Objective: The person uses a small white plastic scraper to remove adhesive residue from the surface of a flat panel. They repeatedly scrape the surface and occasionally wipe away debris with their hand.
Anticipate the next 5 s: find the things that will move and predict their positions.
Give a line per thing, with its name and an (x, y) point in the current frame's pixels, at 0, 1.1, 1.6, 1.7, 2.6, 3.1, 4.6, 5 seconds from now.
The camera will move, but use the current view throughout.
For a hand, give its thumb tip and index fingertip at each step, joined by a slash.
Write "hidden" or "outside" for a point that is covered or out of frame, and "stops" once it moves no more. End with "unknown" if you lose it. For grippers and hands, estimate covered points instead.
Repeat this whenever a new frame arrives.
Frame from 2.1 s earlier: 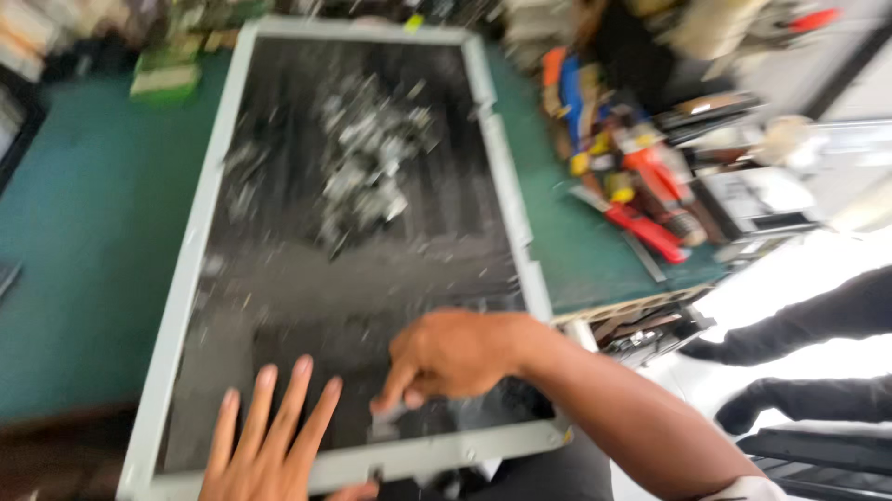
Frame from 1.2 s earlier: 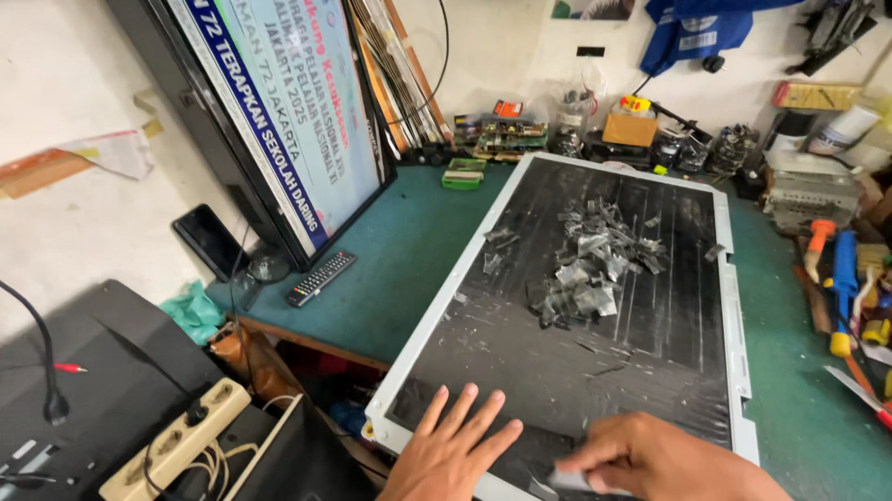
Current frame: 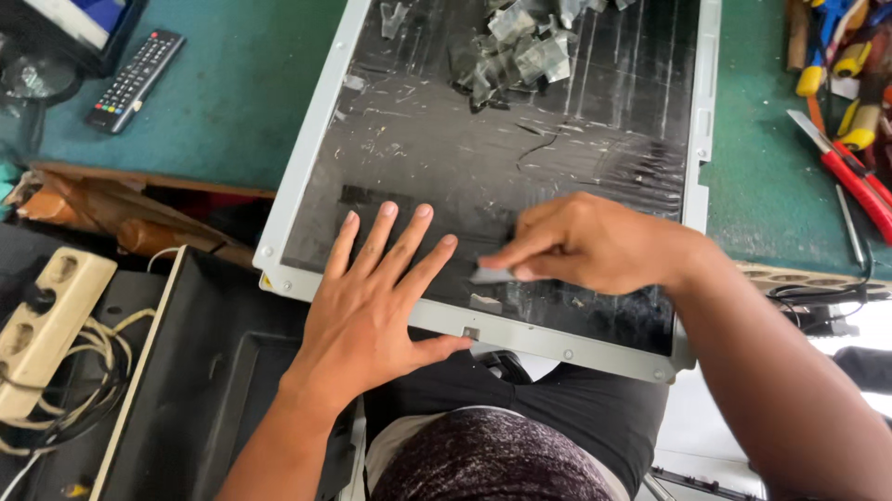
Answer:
small white scraper blade: (492, 274) (525, 303) (508, 277) (522, 303) (499, 287) (486, 288) (513, 284) (516, 280)
right hand: (518, 279)/(479, 266) (546, 298)/(509, 294) (537, 275)/(496, 266) (542, 296)/(505, 292) (531, 284)/(485, 280) (510, 282)/(473, 280) (536, 275)/(491, 278) (539, 274)/(496, 272)

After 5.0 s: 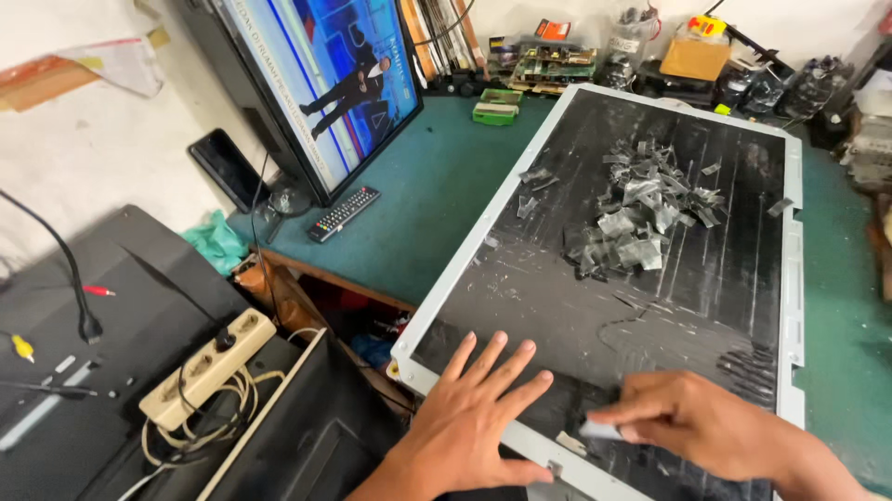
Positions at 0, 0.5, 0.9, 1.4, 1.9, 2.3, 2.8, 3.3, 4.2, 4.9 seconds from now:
small white scraper blade: (601, 430) (603, 441) (596, 426) (589, 420) (596, 432) (605, 431) (726, 468) (794, 421) (881, 360) (874, 368)
pile of peeled film scraps: (641, 209) (641, 209) (641, 209) (641, 209) (641, 209) (641, 209) (641, 209) (641, 209) (704, 169) (679, 169)
small loose gray film scrap: (531, 195) (531, 195) (531, 195) (531, 195) (531, 195) (531, 195) (531, 195) (531, 195) (531, 195) (548, 185)
left hand: (547, 479)/(552, 374) (546, 497)/(556, 397) (548, 475)/(553, 371) (550, 471)/(554, 370) (551, 470)/(554, 370) (549, 471)/(553, 370) outside/(609, 448) (551, 439)/(578, 415) (686, 211)/(670, 165) (594, 158)/(602, 129)
right hand: (624, 429)/(582, 417) (629, 437)/(584, 428) (621, 426)/(583, 411) (611, 424)/(577, 408) (616, 436)/(582, 418) (628, 430)/(591, 418) (739, 486)/(731, 442) (808, 459)/(803, 425) (879, 379)/(891, 360) (879, 385)/outside

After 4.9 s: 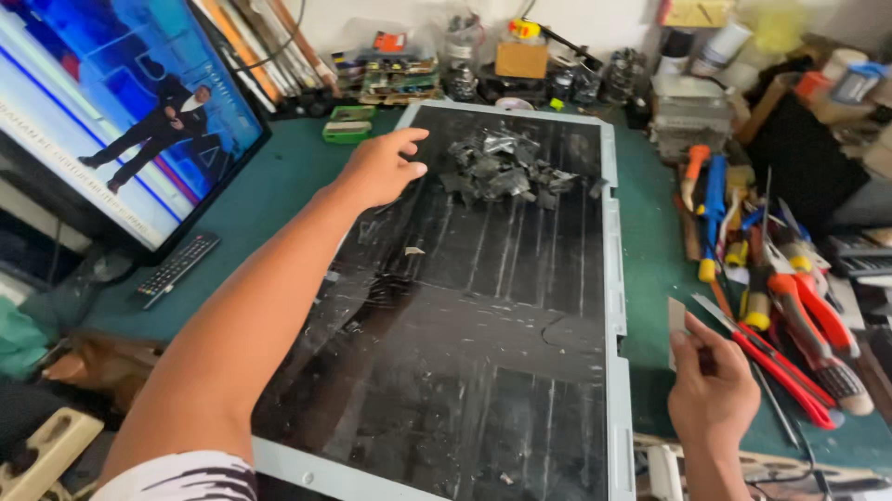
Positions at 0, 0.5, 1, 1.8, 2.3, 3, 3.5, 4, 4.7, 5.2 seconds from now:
small white scraper blade: (677, 323) (677, 323) (685, 327) (675, 322) (688, 325) (705, 335) (717, 337) (702, 330) (691, 326) (705, 336)
small loose gray film scrap: (390, 199) (400, 190) (410, 194) (429, 199) stops
left hand: (418, 168)/(423, 138) (433, 222)/(390, 187) (420, 210)/(416, 162) (474, 280)/(458, 226) (537, 340)/(539, 271) (225, 388)/(226, 347) (247, 426)/(233, 382) (263, 411)/(238, 365) (425, 290)/(397, 239) (310, 462)/(329, 429)
right hand: (682, 337)/(692, 317) (683, 337)/(692, 318) (690, 338)/(701, 322) (682, 341)/(692, 322) (694, 334)/(704, 319) (706, 345)/(705, 341) (715, 346)/(730, 331) (704, 343)/(713, 324) (696, 341)/(712, 323) (714, 346)/(722, 335)

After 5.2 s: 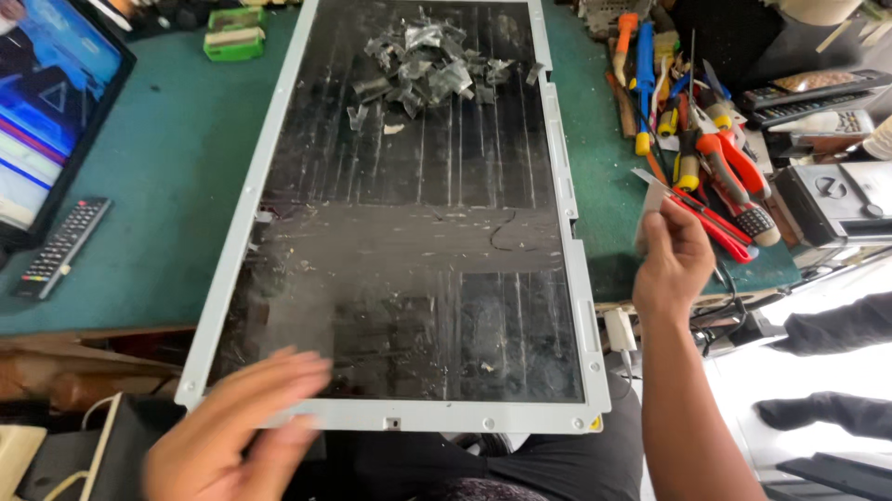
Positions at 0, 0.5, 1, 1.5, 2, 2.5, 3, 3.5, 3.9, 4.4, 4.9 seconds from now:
small white scraper blade: (651, 206) (664, 260) (612, 283) (572, 249) (434, 265) (439, 275) (428, 273) (432, 277) (413, 265) (423, 270) (431, 275)
flat LCD panel with metal frame: (411, 188) (403, 194) (384, 216) (379, 201) (352, 189) stops
left hand: (300, 414)/(311, 377) (155, 417)/(171, 381) (129, 376)/(121, 353) (121, 360)/(92, 348) (432, 421)/(419, 402) (435, 419)/(417, 401) (438, 419)/(421, 401) (439, 419)/(420, 398) (427, 423)/(411, 398) (425, 435)/(422, 402) (437, 417)/(420, 397)
right hand: (660, 213)/(666, 201) (661, 281)/(673, 266) (612, 303)/(622, 290) (565, 275)/(568, 264) (452, 266)/(433, 259) (451, 270)/(428, 270) (446, 263)/(424, 267) (444, 267)/(433, 278) (432, 256)/(408, 259) (439, 263)/(422, 275) (443, 260)/(432, 280)

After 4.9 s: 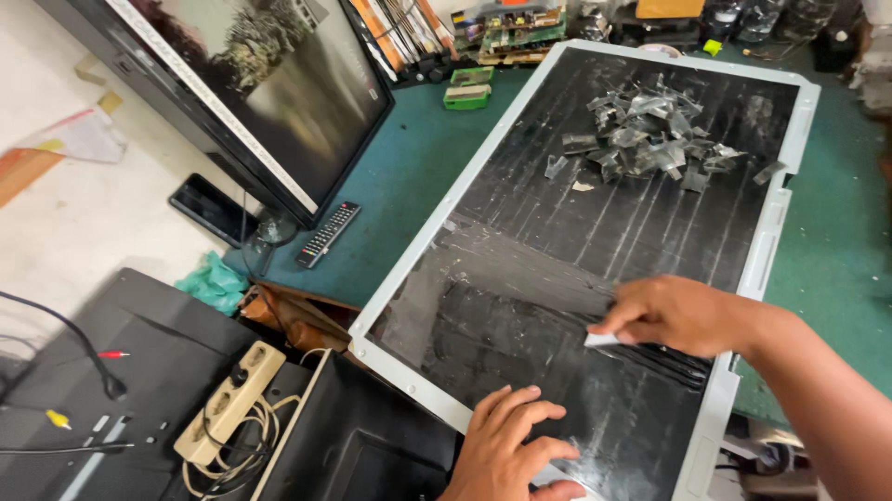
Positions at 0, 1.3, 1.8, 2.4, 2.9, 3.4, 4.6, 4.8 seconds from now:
small white scraper blade: (602, 338) (605, 337) (610, 347) (642, 353) (622, 337) (608, 335) (638, 353) (609, 351)
left hand: (584, 480)/(569, 452) (591, 496)/(567, 451) stops
right hand: (619, 328)/(602, 343) (626, 335)/(603, 337) (628, 342)/(607, 344) (654, 349)/(626, 343) (641, 341)/(611, 334) (632, 337)/(602, 330) (654, 350)/(625, 345) (628, 346)/(600, 346)

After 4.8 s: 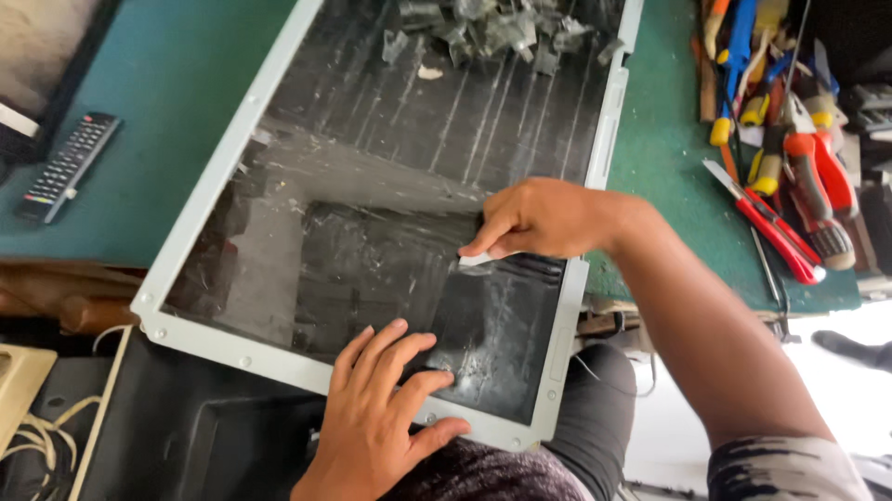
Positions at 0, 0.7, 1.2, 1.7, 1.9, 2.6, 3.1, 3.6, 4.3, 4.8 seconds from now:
small white scraper blade: (475, 259) (507, 260) (494, 238) (492, 237) (477, 255) (513, 267) (527, 243) stops
left hand: (470, 420)/(442, 380) (471, 420)/(441, 380) (471, 420)/(442, 378) (471, 420)/(440, 381) (471, 419)/(440, 378) (468, 417)/(438, 379) (474, 414)/(446, 347) (480, 284)/(481, 263) (492, 273)/(480, 281) (480, 260)/(479, 261)
right hand: (493, 250)/(466, 255) (522, 255)/(492, 253) (513, 240)/(482, 234) (513, 237)/(480, 232) (495, 244)/(467, 248) (528, 259)/(500, 260) (533, 249)/(528, 219) (535, 250)/(537, 215) stops

